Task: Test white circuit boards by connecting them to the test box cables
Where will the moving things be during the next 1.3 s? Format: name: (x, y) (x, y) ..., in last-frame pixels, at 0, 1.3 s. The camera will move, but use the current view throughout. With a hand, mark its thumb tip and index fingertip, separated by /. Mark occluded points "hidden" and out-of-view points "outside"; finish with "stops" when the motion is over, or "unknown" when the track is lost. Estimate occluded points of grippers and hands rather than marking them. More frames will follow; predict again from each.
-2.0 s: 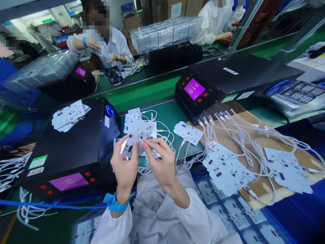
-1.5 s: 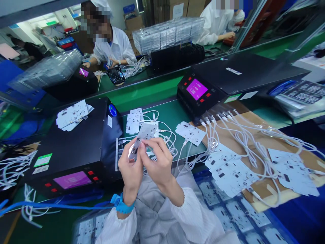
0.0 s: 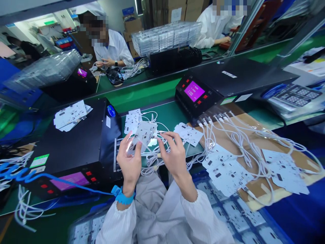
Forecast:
left hand: (141, 140)/(133, 134) (92, 181)/(86, 158)

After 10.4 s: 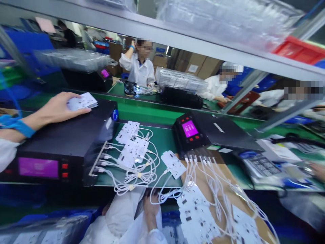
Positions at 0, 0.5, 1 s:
stack of white circuit boards: (82, 102) (81, 102) (92, 104)
left hand: (92, 109)/(81, 98) (91, 110)/(80, 96) (81, 108)/(77, 124)

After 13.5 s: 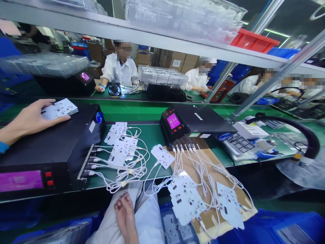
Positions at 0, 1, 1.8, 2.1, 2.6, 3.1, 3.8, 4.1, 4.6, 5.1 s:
right hand: (123, 199)/(125, 196) (123, 197)/(124, 197) (123, 198)/(124, 197) (123, 198)/(124, 197) (123, 199)/(124, 197) (123, 199)/(124, 196) (123, 199)/(124, 196) (123, 198)/(124, 196) (118, 201)/(126, 206) (110, 207)/(121, 208)

